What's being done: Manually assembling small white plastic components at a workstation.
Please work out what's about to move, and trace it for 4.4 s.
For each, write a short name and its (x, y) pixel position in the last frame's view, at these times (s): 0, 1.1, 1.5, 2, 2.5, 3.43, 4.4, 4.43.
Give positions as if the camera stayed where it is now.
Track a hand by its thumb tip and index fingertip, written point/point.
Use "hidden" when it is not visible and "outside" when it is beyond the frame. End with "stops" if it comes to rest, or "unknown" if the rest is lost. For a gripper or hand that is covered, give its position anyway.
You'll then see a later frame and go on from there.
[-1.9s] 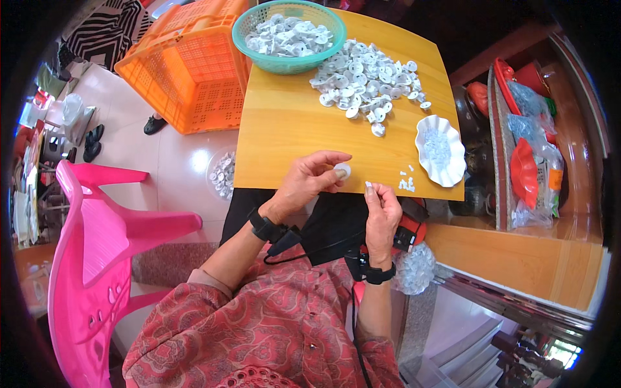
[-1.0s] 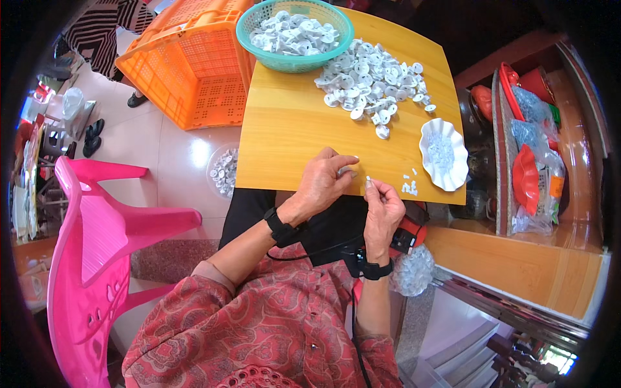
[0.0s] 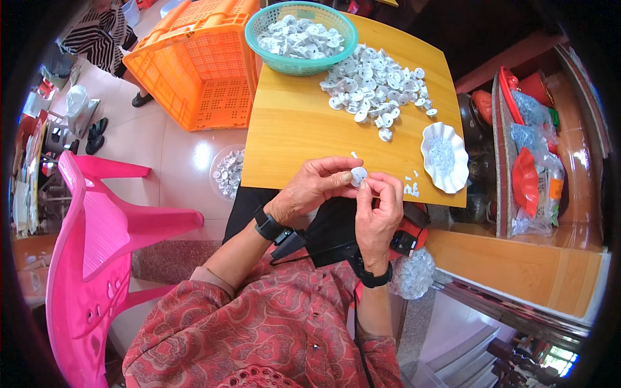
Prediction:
white plastic disc: (358, 177) (352, 180) (351, 179) (335, 165) hidden hidden hidden hidden
small white plastic pin: (354, 154) (354, 154) (354, 154) (354, 154) (354, 154) hidden (370, 179) (371, 179)
left hand: (345, 174)/(359, 163) (346, 175)/(356, 170) (346, 178)/(353, 173) (331, 155)/(338, 154) (294, 34)/(289, 34) (359, 130)/(363, 120) (355, 180)/(361, 166) (356, 181)/(361, 167)
right hand: (365, 184)/(372, 185) (361, 186)/(366, 187) (356, 183)/(361, 185) (353, 175)/(355, 174) (363, 169)/(363, 165) (341, 198)/(343, 193) (376, 183)/(376, 181) (376, 182)/(375, 181)

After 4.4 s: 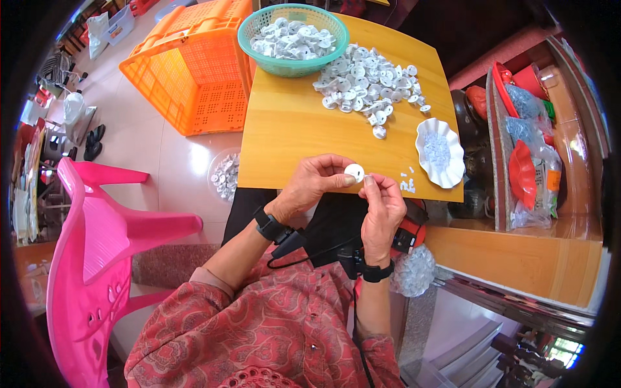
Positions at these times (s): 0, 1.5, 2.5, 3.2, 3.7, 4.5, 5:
white plastic disc: (379, 132) (379, 132) (379, 132) (379, 132) (379, 132) (358, 146) (343, 156)
left hand: (350, 178)/(355, 165) (341, 179)/(354, 171) (341, 179)/(351, 176) (325, 70)/(327, 81) (373, 119)/(375, 108) (352, 148)/(354, 142) (340, 158)/(341, 150)
right hand: (370, 179)/(370, 178) (356, 186)/(361, 187) (352, 183)/(356, 185) (356, 193)/(359, 195) (369, 199)/(371, 198) (369, 190)/(384, 180) (360, 195)/(366, 195)

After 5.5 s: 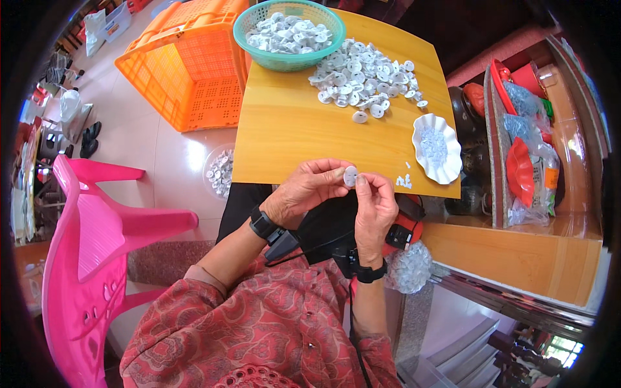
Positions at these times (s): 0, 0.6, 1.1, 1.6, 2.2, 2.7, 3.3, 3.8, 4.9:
right hand: (361, 179)/(363, 179) (358, 183)/(362, 188) (360, 181)/(361, 186) (359, 180)/(360, 186) (358, 184)/(362, 188) (359, 181)/(361, 186) (354, 184)/(361, 189) (351, 185)/(355, 187) (352, 183)/(352, 187)

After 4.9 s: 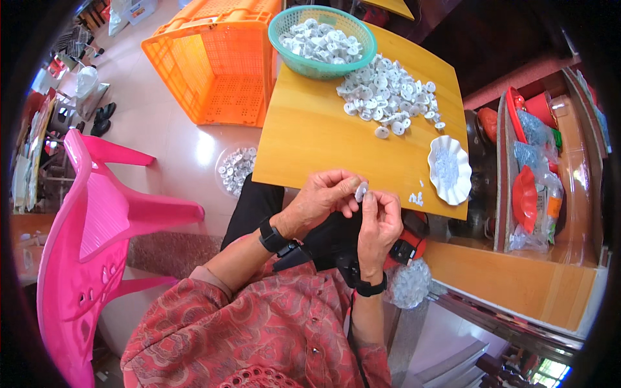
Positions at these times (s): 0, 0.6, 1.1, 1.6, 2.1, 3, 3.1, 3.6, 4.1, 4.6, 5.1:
white plastic disc: (361, 191) (315, 35) hidden hidden hidden hidden hidden hidden hidden hidden hidden
white plastic disc: (381, 132) (381, 132) (389, 130) (374, 146) (356, 184) (360, 185) (359, 183) (363, 190) (366, 195) (369, 198) (370, 202)
left hand: (353, 178)/(364, 183) (316, 33)/(322, 50) (389, 137)/(389, 128) (373, 149)/(369, 141) (354, 184)/(355, 181) (349, 182)/(362, 177) (347, 180)/(359, 174) (350, 187)/(359, 180) (353, 193)/(364, 187) (357, 202)/(368, 188) (360, 212)/(369, 193)
right hand: (370, 195)/(370, 199) (425, 313)/(410, 285) outside (450, 269)/(450, 246) (411, 190)/(421, 185) (376, 205)/(378, 191) (377, 206)/(378, 196) (377, 207)/(378, 205) (375, 205)/(382, 196) (375, 206)/(389, 195) (375, 207)/(390, 197)

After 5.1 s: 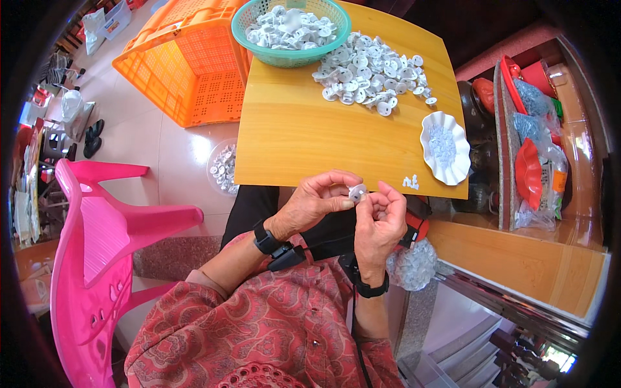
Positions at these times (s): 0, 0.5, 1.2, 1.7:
white plastic disc: (357, 193) (351, 194) (349, 188) (332, 116)
left hand: (348, 204)/(357, 183) (346, 204)/(353, 186) (345, 200)/(352, 180) (330, 119)/(332, 107)

